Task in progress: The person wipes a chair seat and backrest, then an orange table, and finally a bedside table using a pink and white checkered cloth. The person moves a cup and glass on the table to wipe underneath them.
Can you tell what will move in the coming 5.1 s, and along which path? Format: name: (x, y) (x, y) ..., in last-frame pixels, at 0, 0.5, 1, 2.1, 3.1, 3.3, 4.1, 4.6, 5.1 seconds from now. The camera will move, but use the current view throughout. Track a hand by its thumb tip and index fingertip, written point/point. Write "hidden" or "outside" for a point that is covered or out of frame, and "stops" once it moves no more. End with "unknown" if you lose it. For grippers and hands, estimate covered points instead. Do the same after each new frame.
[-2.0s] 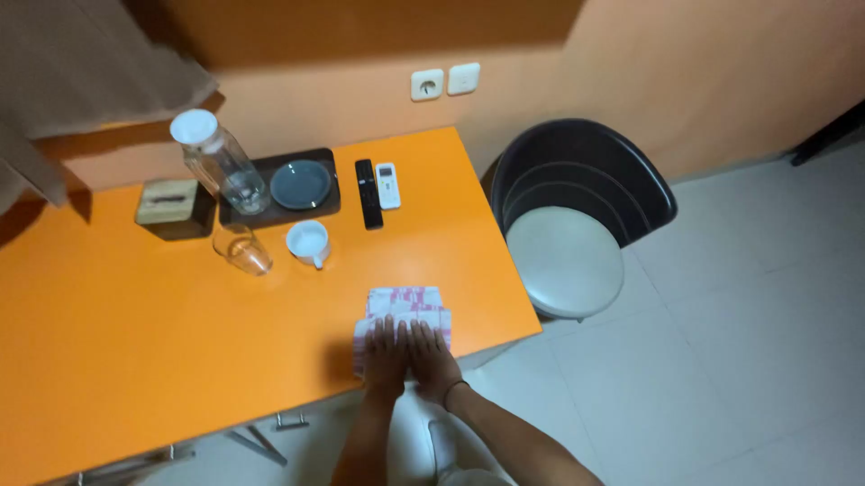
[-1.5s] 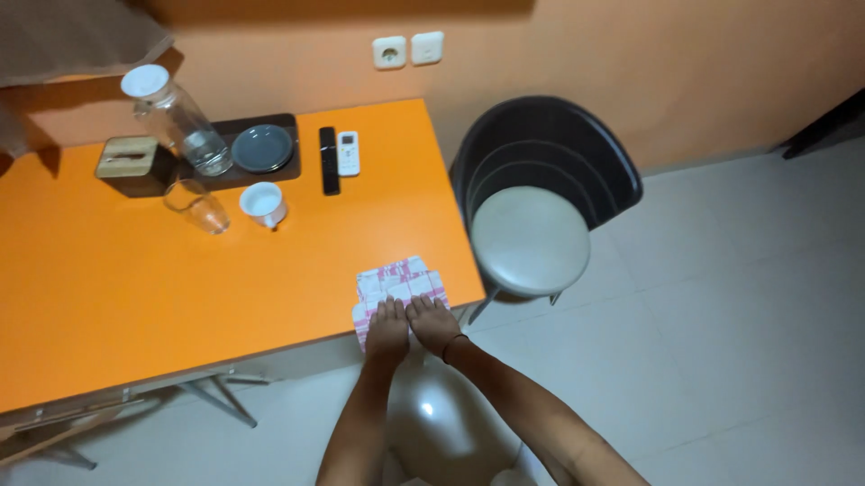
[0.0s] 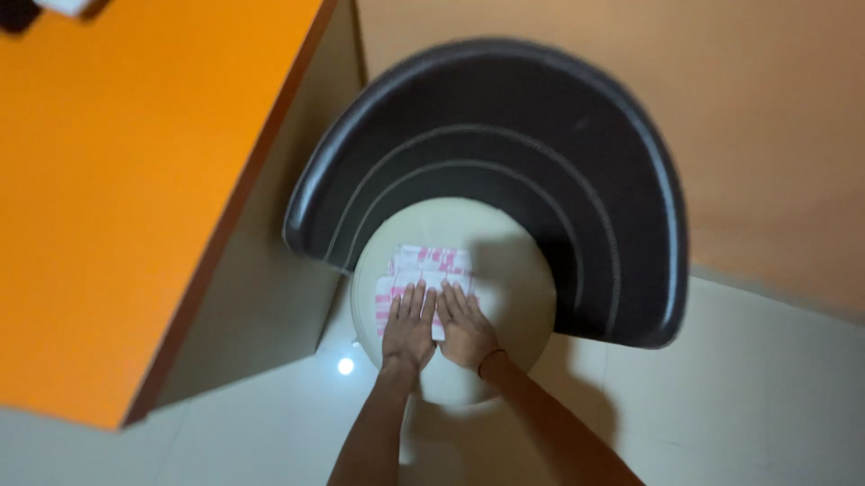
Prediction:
pink and white checkered cloth: (427, 286) (432, 311) (430, 310) (423, 301) (438, 349) (436, 345) (426, 287) (425, 280) (445, 299)
left hand: (436, 337)/(431, 289) (450, 348)/(432, 308) (440, 330)/(426, 305) (427, 313)/(410, 288) (442, 362)/(423, 335) (440, 357)/(422, 332) (430, 294)/(414, 274) (429, 285)/(414, 265) (449, 305)/(434, 284)
right hand: (436, 343)/(439, 292) (444, 330)/(442, 296) (438, 319)/(432, 297) (429, 308)/(425, 280) (447, 356)/(440, 327) (446, 351)/(438, 322) (434, 289)/(427, 266) (434, 281)/(430, 261) (453, 300)/(448, 279)

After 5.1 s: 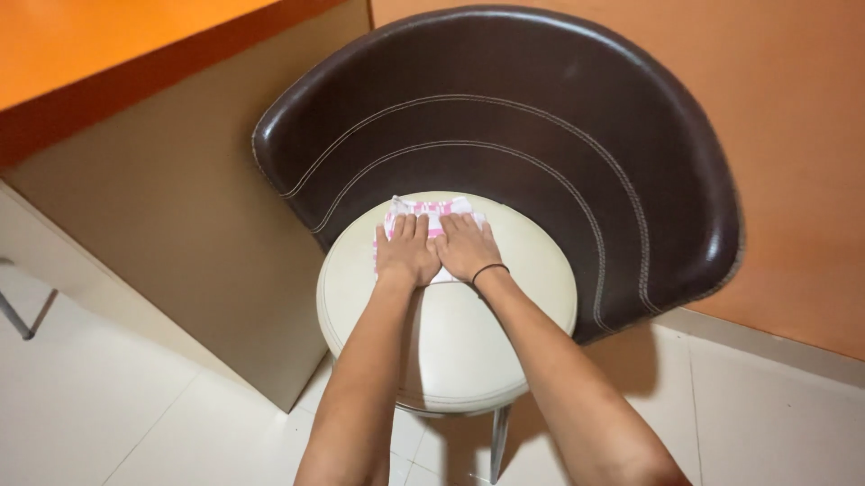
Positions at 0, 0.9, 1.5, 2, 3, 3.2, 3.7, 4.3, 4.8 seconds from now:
pink and white checkered cloth: (431, 236) (462, 238) (468, 220) (471, 238) (440, 296) (414, 295) (378, 277) (377, 260) (376, 308)
left hand: (432, 238)/(421, 213) (464, 240)/(454, 212) (470, 221)/(460, 196) (475, 243)/(465, 217) (440, 307)/(431, 270) (412, 305)/(401, 268) (379, 284)/(368, 252) (374, 265)/(364, 237) (375, 316)/(363, 280)
right hand: (440, 237)/(444, 217) (472, 239)/(477, 216) (474, 222)/(482, 199) (482, 240)/(488, 220) (449, 303)/(458, 271) (419, 301)/(428, 267) (388, 278)/(395, 248) (382, 261)/(392, 234) (383, 312)/(393, 278)

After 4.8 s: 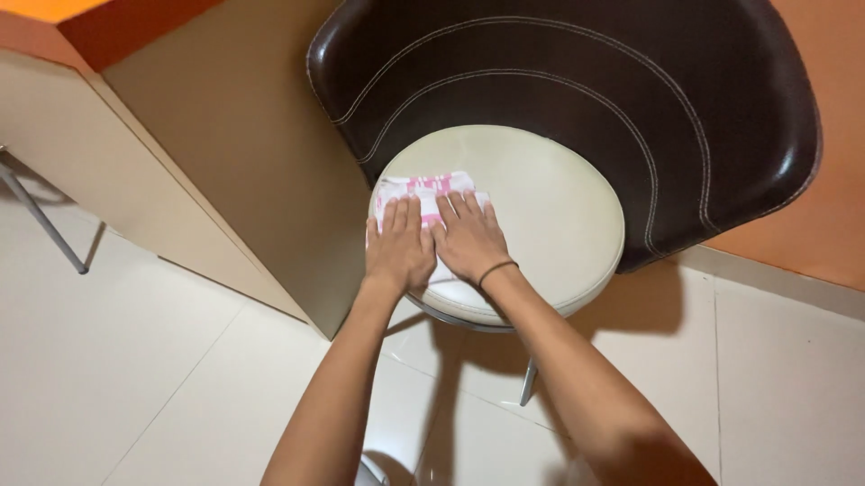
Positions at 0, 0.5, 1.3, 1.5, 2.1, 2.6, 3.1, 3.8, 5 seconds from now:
pink and white checkered cloth: (427, 223) (445, 257) (453, 234) (464, 239) (505, 209) (513, 187) (517, 192) (516, 213) (455, 229)
left hand: (427, 229)/(413, 198) (444, 271)/(428, 232) (455, 242)/(438, 206) (467, 248)/(448, 212) (508, 216)/(492, 181) (517, 194)/(504, 161) (519, 198)/(507, 168) (517, 221)/(505, 187) (461, 234)/(445, 199)
right hand: (435, 225)/(442, 196) (453, 265)/(460, 228) (462, 236)/(470, 203) (474, 242)/(481, 209) (515, 209)/(521, 182) (525, 191)/(532, 164) (527, 195)/(535, 171) (524, 215)/(535, 189) (467, 228)/(474, 198)

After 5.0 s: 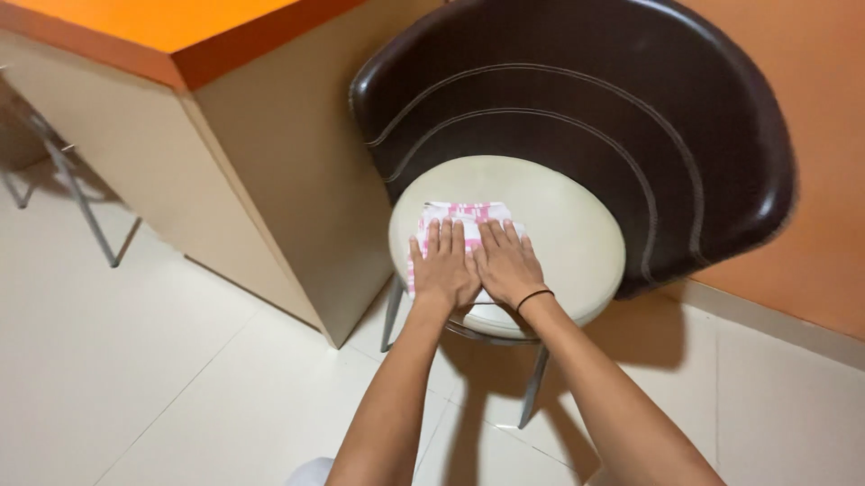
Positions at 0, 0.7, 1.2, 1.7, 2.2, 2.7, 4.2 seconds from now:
pink and white checkered cloth: (465, 248) (579, 267) (574, 234) (573, 225) (576, 224) (571, 217) (660, 128)
left hand: (470, 253)/(457, 221) (584, 272)/(580, 237) (578, 238)/(575, 209) (579, 226)/(568, 196) (582, 224)/(570, 195) (580, 215)/(568, 185) (650, 184)/(641, 147)
right hand: (476, 249)/(484, 222) (588, 266)/(602, 244) (582, 232)/(595, 213) (577, 226)/(595, 206) (578, 226)/(596, 206) (575, 221)/(586, 194) (653, 161)/(646, 132)

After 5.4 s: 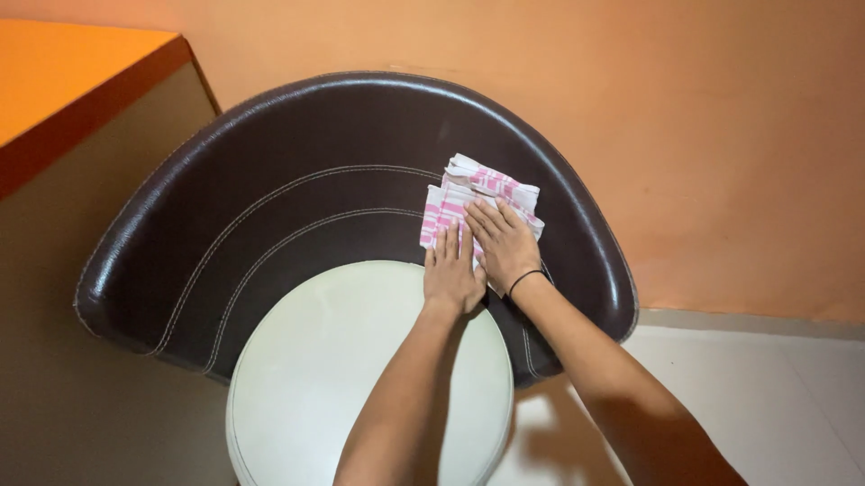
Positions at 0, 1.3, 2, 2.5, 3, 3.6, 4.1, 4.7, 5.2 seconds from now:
pink and white checkered cloth: (478, 211) (440, 226) (377, 156) (358, 192) (348, 152) (286, 256) (250, 246) (280, 329) (294, 292)
left hand: (482, 263)/(464, 225) (415, 283)/(422, 231) (361, 228)/(362, 173) (355, 240)/(347, 203) (342, 200)/(334, 159) (286, 308)/(273, 266) (252, 310)/(236, 260) (285, 384)/(269, 341) (294, 348)/(279, 305)
right hand: (476, 254)/(465, 214) (465, 270)/(436, 231) (396, 210)/(384, 167) (377, 268)/(366, 207) (366, 214)/(350, 163) (320, 307)/(288, 267) (291, 293)/(254, 254) (314, 384)/(275, 344) (322, 340)/(291, 305)

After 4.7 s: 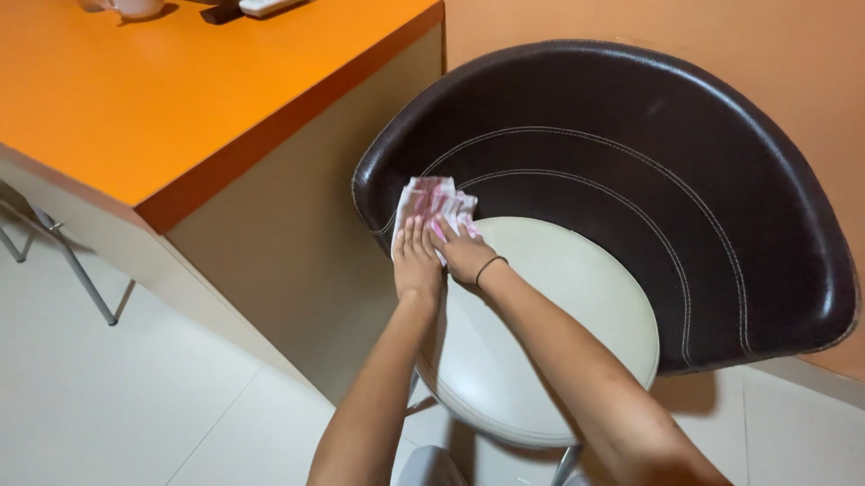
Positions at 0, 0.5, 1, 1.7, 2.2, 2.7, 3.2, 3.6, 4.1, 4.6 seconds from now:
pink and white checkered cloth: (432, 216) (446, 193) (501, 113) (514, 188) (569, 102) (601, 134) (643, 165) (681, 125) (681, 195) (626, 295)
left hand: (427, 257)/(423, 223) (438, 235)/(434, 200) (481, 154)/(483, 119) (496, 220)/(494, 190) (542, 132)/(543, 100) (570, 167)/(577, 134) (612, 190)/(627, 158) (648, 158)/(655, 127) (639, 218)/(657, 194) (592, 326)/(596, 285)
right hand: (447, 263)/(426, 227) (457, 236)/(440, 204) (503, 151)/(492, 121) (519, 220)/(506, 192) (568, 139)/(561, 105) (595, 172)/(597, 141) (638, 195)/(640, 173) (679, 159)/(688, 133) (670, 224)/(689, 204) (617, 339)/(625, 307)

